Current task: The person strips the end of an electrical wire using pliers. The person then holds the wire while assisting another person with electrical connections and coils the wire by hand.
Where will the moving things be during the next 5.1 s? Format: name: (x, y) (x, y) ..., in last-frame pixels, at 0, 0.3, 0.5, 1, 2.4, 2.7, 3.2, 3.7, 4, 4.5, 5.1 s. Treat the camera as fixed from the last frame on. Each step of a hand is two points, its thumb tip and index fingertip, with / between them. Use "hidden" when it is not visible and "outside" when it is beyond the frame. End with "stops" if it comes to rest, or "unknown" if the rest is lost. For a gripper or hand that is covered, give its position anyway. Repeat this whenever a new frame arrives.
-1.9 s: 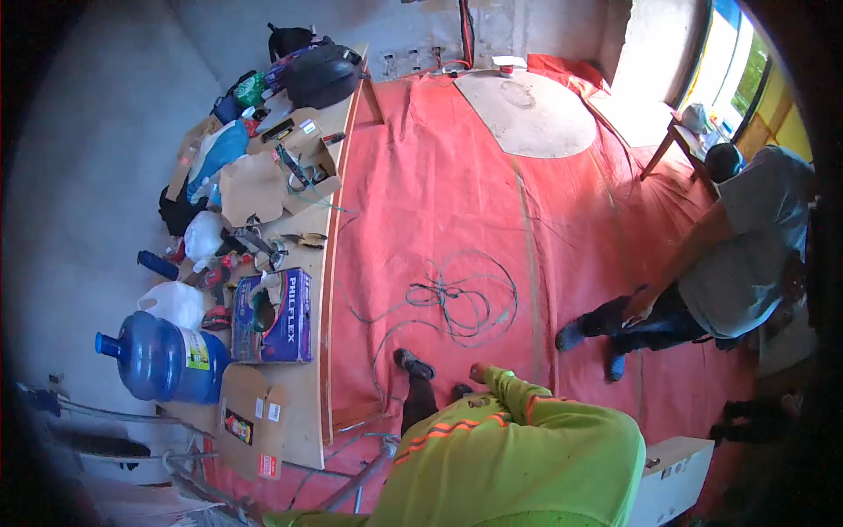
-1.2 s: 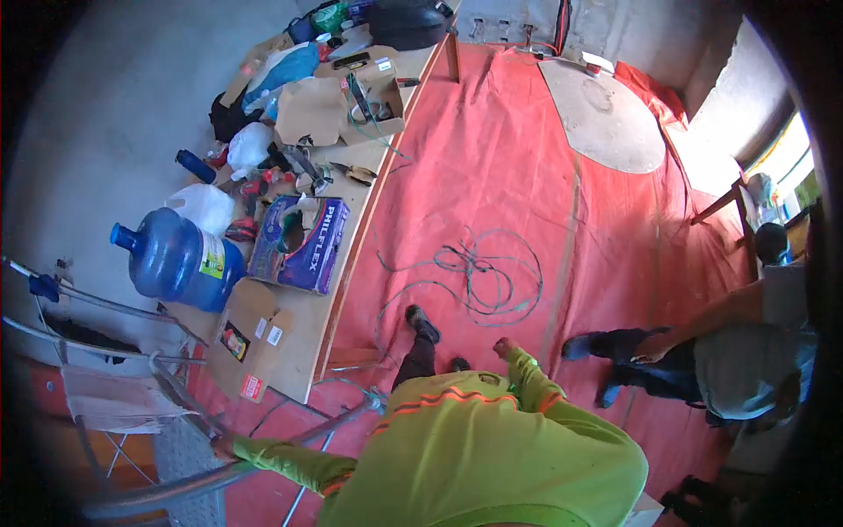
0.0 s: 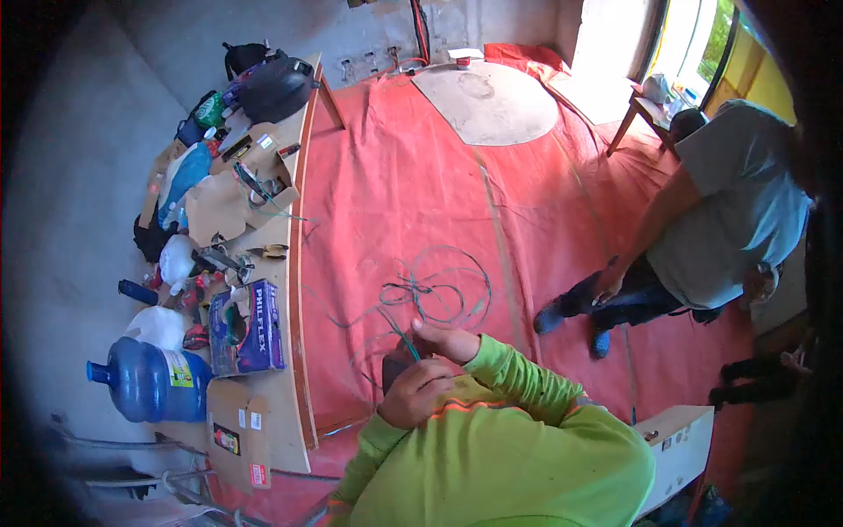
long green electrical wire: (414, 350) (438, 294) (460, 255) (490, 159) (468, 95) (439, 113) (418, 145) (410, 154) (422, 142) (424, 129) (425, 132)
left hand: (449, 396)/(451, 382) (442, 342)/(441, 335) (440, 284)/(434, 258) (478, 187)/(486, 194) (473, 121)/(478, 123) (451, 137)/(455, 135) (420, 170)/(425, 166) (394, 180)/(406, 178) (404, 156)/(416, 159) (409, 133)/(415, 134) (399, 118)/(402, 122)
right hand: (411, 326)/(398, 350) (439, 300)/(432, 305) (463, 261)/(454, 264) (488, 158)/(482, 159) (468, 94)/(462, 97) (442, 108)/(436, 113) (418, 141)/(411, 146) (408, 143)/(402, 148) (421, 127)/(414, 131) (428, 132)/(420, 132) (433, 142)/(425, 142)

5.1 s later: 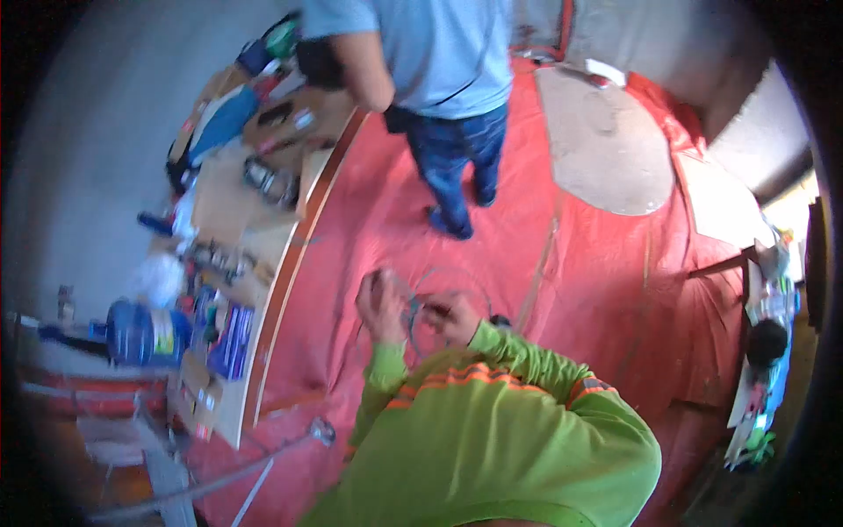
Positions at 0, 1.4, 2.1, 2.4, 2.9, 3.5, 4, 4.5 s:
long green electrical wire: (416, 303) (422, 321) (405, 333) (441, 321) (599, 249) (652, 185) (666, 120) (662, 94)
left hand: (384, 273)/(388, 278) (364, 286)/(375, 291) (387, 334)/(401, 320) (436, 313)/(447, 319) (610, 232)/(607, 234) (661, 184)/(662, 187) (670, 107)/(670, 113) (665, 85)/(665, 91)
right hand: (423, 316)/(417, 305) (428, 330)/(426, 340) (411, 346)/(409, 353) (446, 335)/(444, 336) (592, 261)/(582, 259) (649, 210)/(642, 212) (662, 132)/(656, 134) (664, 102)/(660, 107)

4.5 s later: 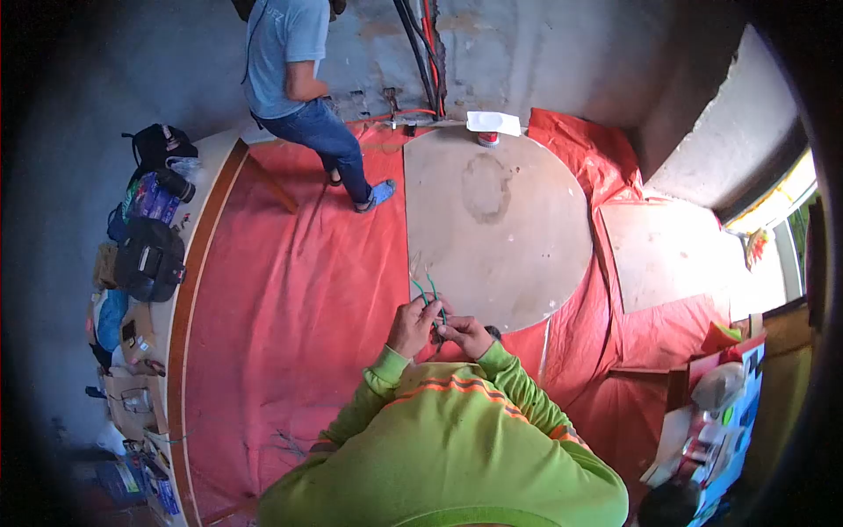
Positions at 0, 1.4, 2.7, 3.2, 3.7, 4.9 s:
long green electrical wire: (437, 314) (440, 142) (473, 117) (461, 143) (458, 149) (465, 124)
left hand: (439, 301)/(447, 304) (421, 136)/(422, 134) (449, 137)/(445, 141) (445, 162)/(438, 169) (439, 180)/(434, 188) (436, 185)/(432, 191)
right hand: (442, 328)/(436, 334) (441, 136)/(436, 146) (473, 96)/(466, 102) stops

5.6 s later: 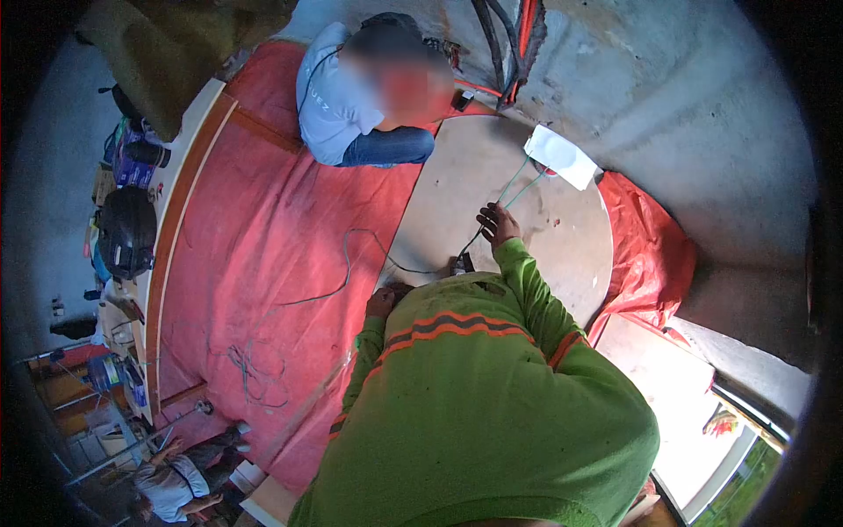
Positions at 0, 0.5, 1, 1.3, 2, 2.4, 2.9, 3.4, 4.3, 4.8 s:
long green electrical wire: (466, 248) (468, 250) (470, 246) (468, 248) (472, 238) (474, 214) (462, 193) (471, 184) (468, 189) (472, 182)
left hand: (393, 292)/(390, 289) (392, 293)/(390, 290) (393, 292)/(390, 289) (394, 292)/(390, 289) (395, 285)/(391, 281) (388, 301)/(391, 300) (433, 220)/(433, 214) (472, 181)/(477, 181) (481, 215)/(490, 211) (480, 192)/(482, 185)
right hand: (499, 203)/(489, 204) (502, 205)/(492, 205) (499, 206)/(490, 205) (501, 204)/(490, 205) (494, 187)/(487, 191) (485, 150)/(480, 154) (469, 153)/(467, 156) (471, 145)/(471, 147) (468, 147)/(468, 149) (470, 158)/(472, 158)

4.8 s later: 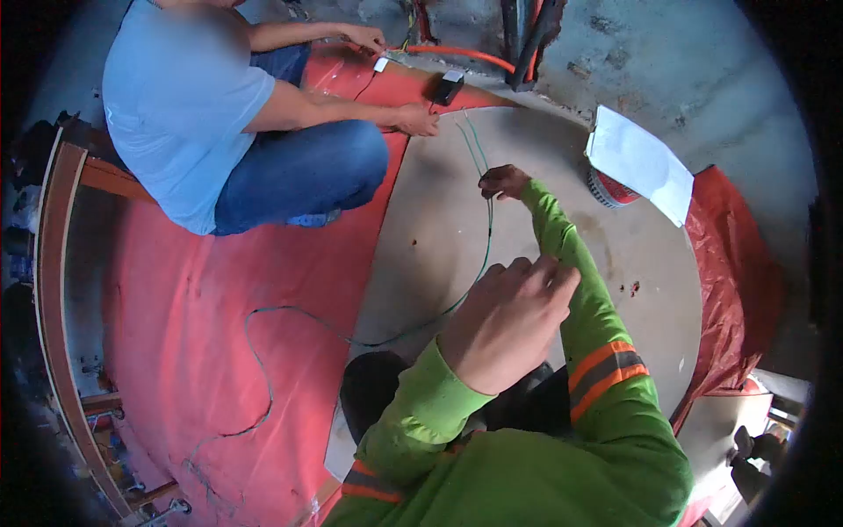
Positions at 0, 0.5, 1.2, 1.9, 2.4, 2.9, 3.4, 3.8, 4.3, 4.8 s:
long green electrical wire: (489, 240) (485, 233) (504, 227) (496, 226) (489, 220) (486, 223) (490, 220) stops
left hand: (557, 311)/(565, 283) (561, 318)/(565, 285) (565, 314)/(567, 280) (560, 308)/(564, 273) (554, 302)/(557, 270) (556, 295)/(556, 261) stops
right hand: (480, 185)/(481, 186) (483, 164)/(480, 174) (484, 158)/(487, 176) (474, 159)/(477, 175) (475, 147)/(474, 165) (473, 153)/(472, 169) (480, 154)/(479, 169) (483, 155)/(482, 171) (486, 158)/(486, 173) (483, 163)/(484, 177)

